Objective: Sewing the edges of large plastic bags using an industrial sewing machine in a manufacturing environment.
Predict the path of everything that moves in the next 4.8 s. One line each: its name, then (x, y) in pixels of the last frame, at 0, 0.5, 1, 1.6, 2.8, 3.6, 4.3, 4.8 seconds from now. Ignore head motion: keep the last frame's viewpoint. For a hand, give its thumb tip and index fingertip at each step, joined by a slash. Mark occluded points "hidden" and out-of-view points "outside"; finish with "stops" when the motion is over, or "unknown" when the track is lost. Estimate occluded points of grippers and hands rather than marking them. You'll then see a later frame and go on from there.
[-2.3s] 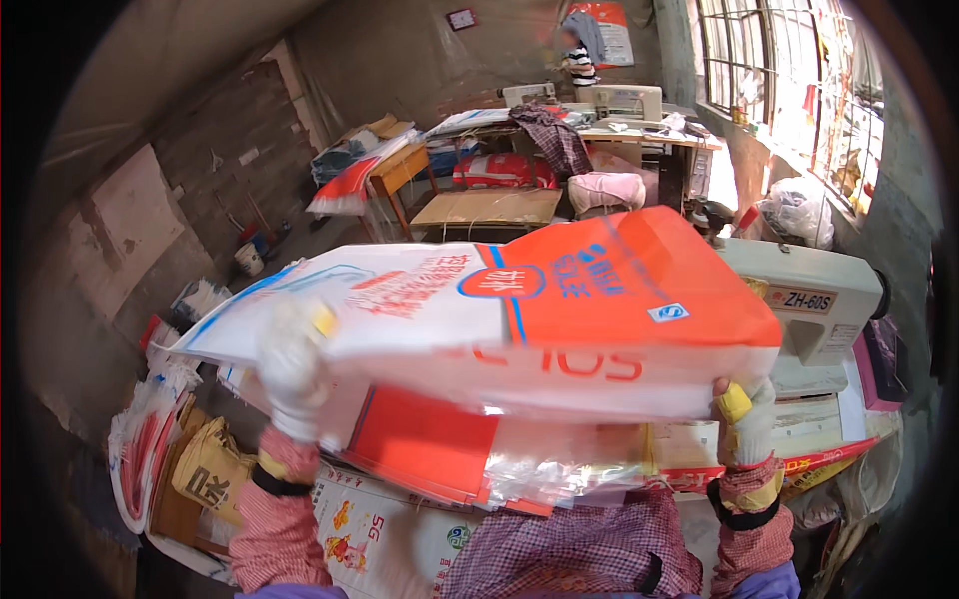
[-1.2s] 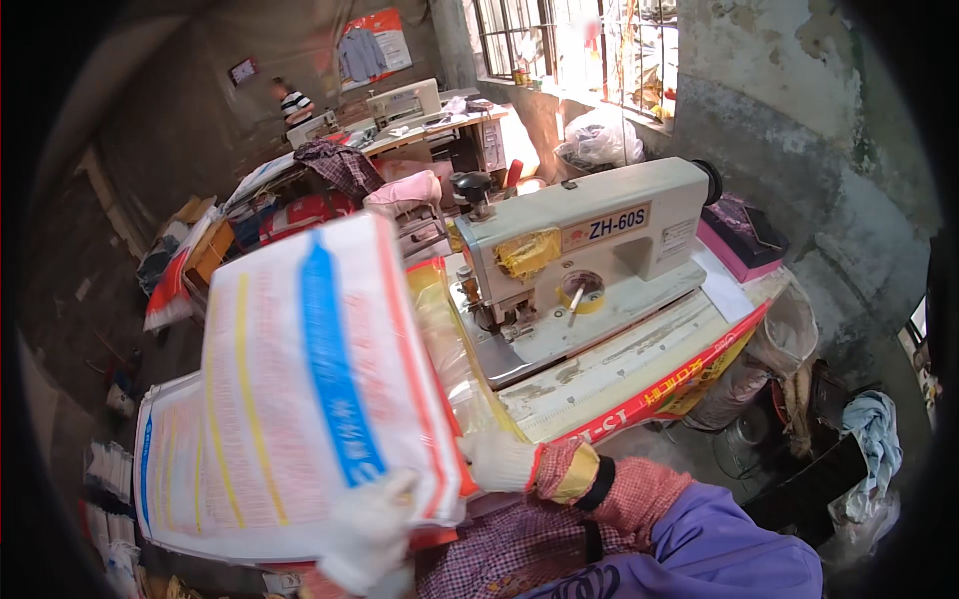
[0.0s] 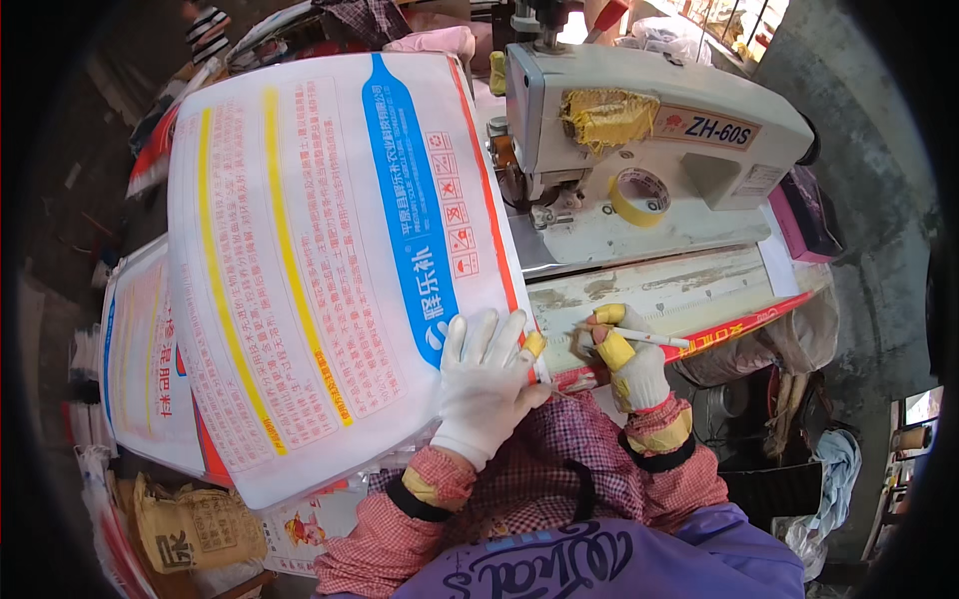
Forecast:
orange and white printed plastic bag: (337, 262) (342, 274) (341, 284) (323, 274) (142, 342) (159, 507) (145, 548) (149, 591)
white pen: (637, 335) (592, 338) (586, 343) (690, 243) (638, 208) stops
left hand: (541, 387)/(536, 342) (537, 377)/(532, 340) (538, 379)/(531, 343) (511, 402)/(504, 353) (119, 439)/(120, 437) (334, 589)/(327, 560) outside/(346, 585) outside/(347, 584)
right hand: (596, 327)/(595, 319) (553, 352)/(569, 344) (551, 354)/(565, 348) (661, 235)/(663, 219) (427, 510)/(399, 491) (354, 362)/(346, 345) (383, 414)/(389, 412) (333, 343)/(298, 315)

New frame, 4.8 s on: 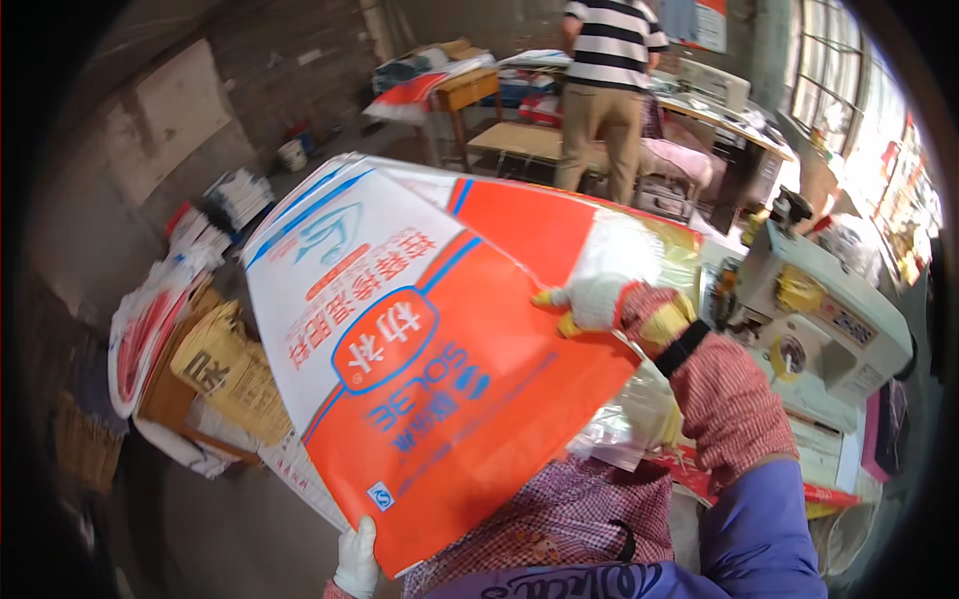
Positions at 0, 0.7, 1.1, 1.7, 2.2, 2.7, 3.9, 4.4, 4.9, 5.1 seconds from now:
orange and white printed plastic bag: (402, 352) (349, 385) (317, 466) (374, 452) (399, 414) stops
orange and white printed plastic bag: (502, 217) (502, 217) (502, 217) (502, 217) (502, 217) (447, 273) (429, 271) (439, 274) (424, 307) (422, 291)
left hand: (369, 519)/(386, 512) (411, 511)/(418, 520) (414, 563)/(414, 569) (431, 532)/(433, 533) (392, 453)/(390, 445) (518, 406)/(522, 395) (501, 369)/(492, 351) (442, 335)/(422, 326) (446, 505)/(449, 507) (462, 459)/(462, 443)
right hand: (566, 333)/(545, 300) (599, 435)/(584, 415) (494, 439)/(481, 431) (524, 453)/(514, 438) (518, 499)/(506, 483) (580, 450)/(569, 445) (517, 359)/(523, 370) (505, 363)/(501, 350) (617, 242)/(597, 236) (569, 251)/(566, 238)

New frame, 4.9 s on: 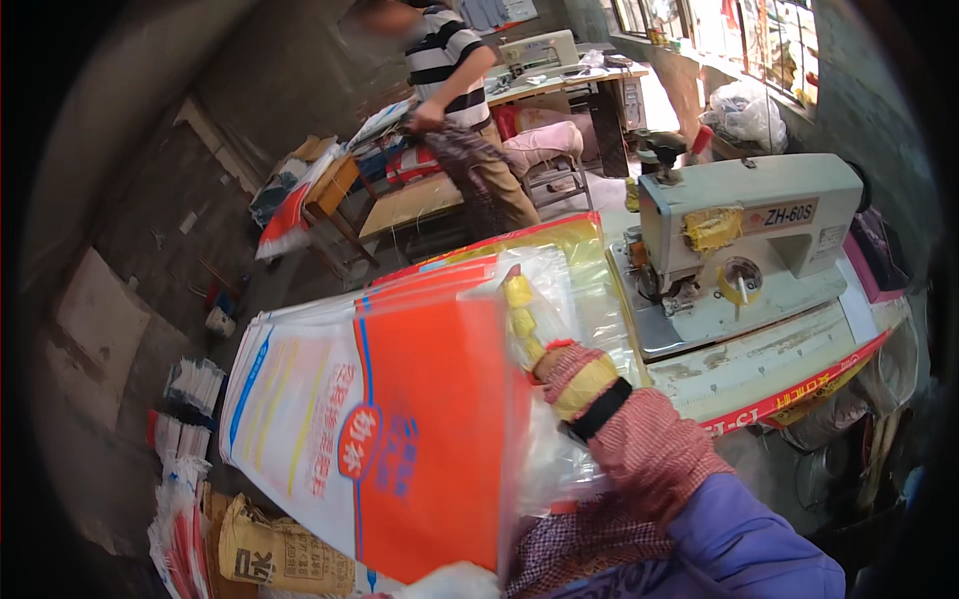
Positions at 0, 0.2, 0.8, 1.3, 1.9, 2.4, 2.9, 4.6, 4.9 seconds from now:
orange and white printed plastic bag: (382, 442) (374, 427) (384, 471) (369, 437) (441, 415) (434, 432) (440, 437) (522, 400) (523, 313)
left hand: (491, 598)/(496, 597) (475, 564)/(469, 551) (482, 372)/(490, 363) (417, 251)/(411, 257) (516, 155)/(505, 147) (534, 163)/(528, 158) (549, 200)/(538, 195) (620, 274)/(616, 271) (731, 400)/(733, 384)
right hand: (506, 299)/(485, 303) (465, 338)/(459, 322) (441, 475)/(423, 426) (453, 474)/(436, 457) (657, 477)/(653, 473) (621, 419)/(611, 389) (573, 422)/(566, 412) (628, 333)/(628, 332) (631, 330)/(623, 320)

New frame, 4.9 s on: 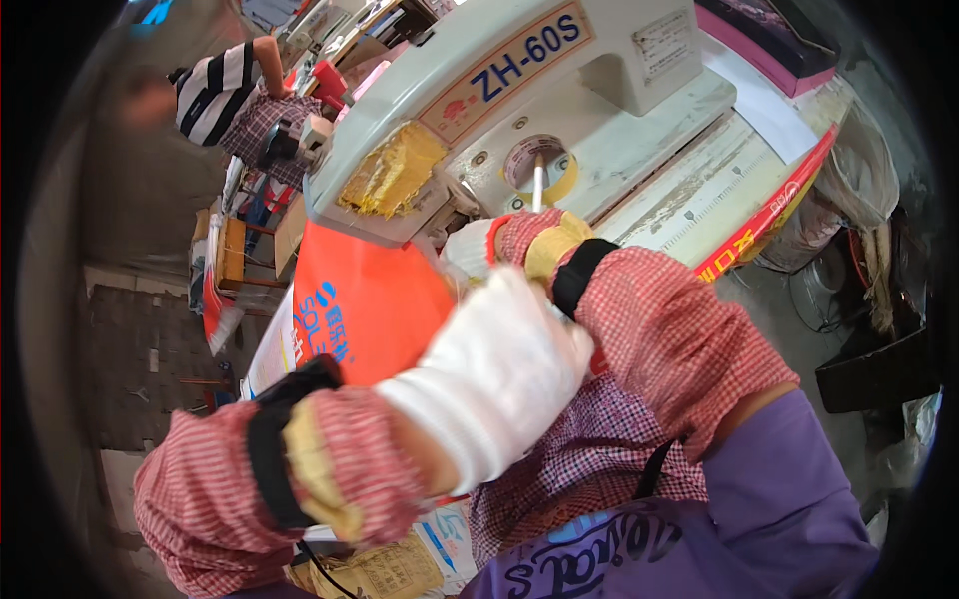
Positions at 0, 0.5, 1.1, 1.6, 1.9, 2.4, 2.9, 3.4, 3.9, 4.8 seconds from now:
orange and white printed plastic bag: (367, 314) (357, 357) (355, 388) (345, 368) (339, 339) (321, 352) (301, 375) (320, 341) (332, 385) (322, 348)
left hand: (540, 374)/(534, 352) (409, 533)/(356, 509) (488, 559)/(481, 554) (488, 533)/(483, 527) (476, 495)/(467, 489) (497, 499)/(495, 493) (474, 517)/(465, 520) (460, 508)/(456, 505) (558, 522)/(555, 516) (514, 488)/(519, 476)
right hand: (461, 281)/(454, 272) (466, 297)/(460, 293) (456, 346)/(455, 320) (449, 303)/(463, 301) (459, 327)/(463, 308) (453, 319)/(461, 314) (474, 330)/(486, 330) (457, 330)/(466, 332) (456, 323)/(460, 325) (462, 315)/(467, 304)

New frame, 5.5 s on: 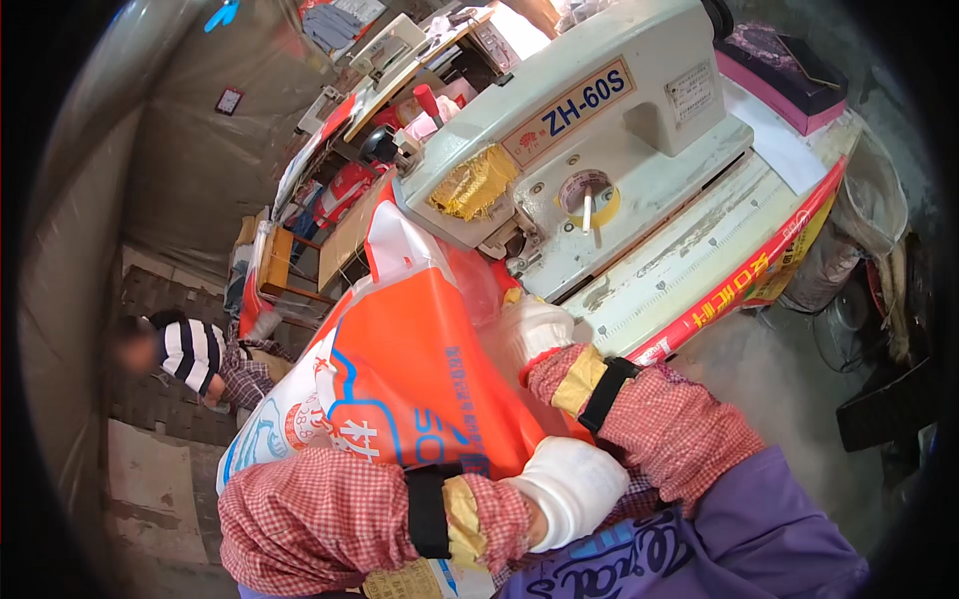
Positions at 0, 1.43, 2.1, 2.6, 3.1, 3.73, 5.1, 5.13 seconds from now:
orange and white printed plastic bag: (390, 382) (335, 285) (291, 337) (350, 375) (370, 449) (378, 443) (394, 490) (403, 495)
left hand: (588, 500)/(586, 495) (489, 297)/(491, 305) (171, 422)/(127, 410) (360, 454)/(360, 442) (327, 520)/(328, 520) (456, 570)/(462, 571) (476, 576)/(482, 574) (485, 575)/(492, 574)
right hand: (511, 319)/(516, 316) (506, 332)/(512, 348) (412, 397)/(414, 391) (489, 378)/(465, 376) (479, 471)/(475, 461) (427, 401)/(426, 398) (496, 454)/(457, 452) (505, 469)/(467, 467)

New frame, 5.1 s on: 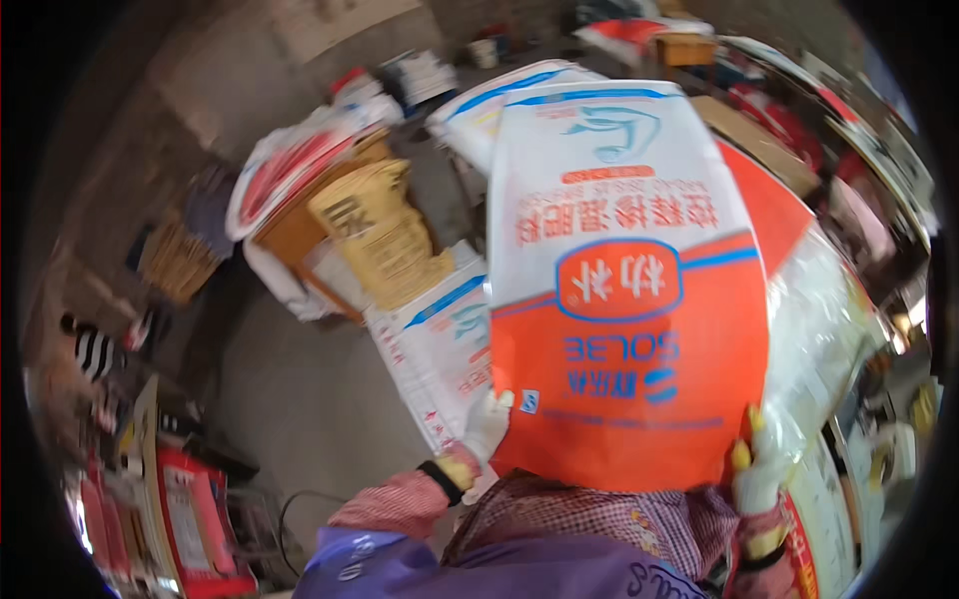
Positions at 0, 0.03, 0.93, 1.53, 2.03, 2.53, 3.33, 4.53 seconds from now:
orange and white printed plastic bag: (619, 282) (610, 291) (510, 370) (534, 384) (534, 384) (534, 384) (534, 384) hidden
orange and white printed plastic bag: (477, 120) (477, 120) (477, 120) (477, 120) (706, 213) (701, 220) (698, 222) (728, 270)
left hand: (508, 394)/(503, 394) (505, 401)/(500, 402) (483, 453)/(482, 454) (564, 321)/(561, 300) (722, 359)/(727, 354) (689, 395)/(705, 388) (677, 422)/(695, 394) (720, 180)/(694, 143)
right hand: (743, 437)/(750, 399) (727, 448)/(733, 412) (643, 425)/(642, 407) (628, 447)/(631, 426) (748, 425)/(730, 417) (805, 366)/(778, 379) (753, 342)/(745, 356) (798, 296)/(795, 295)

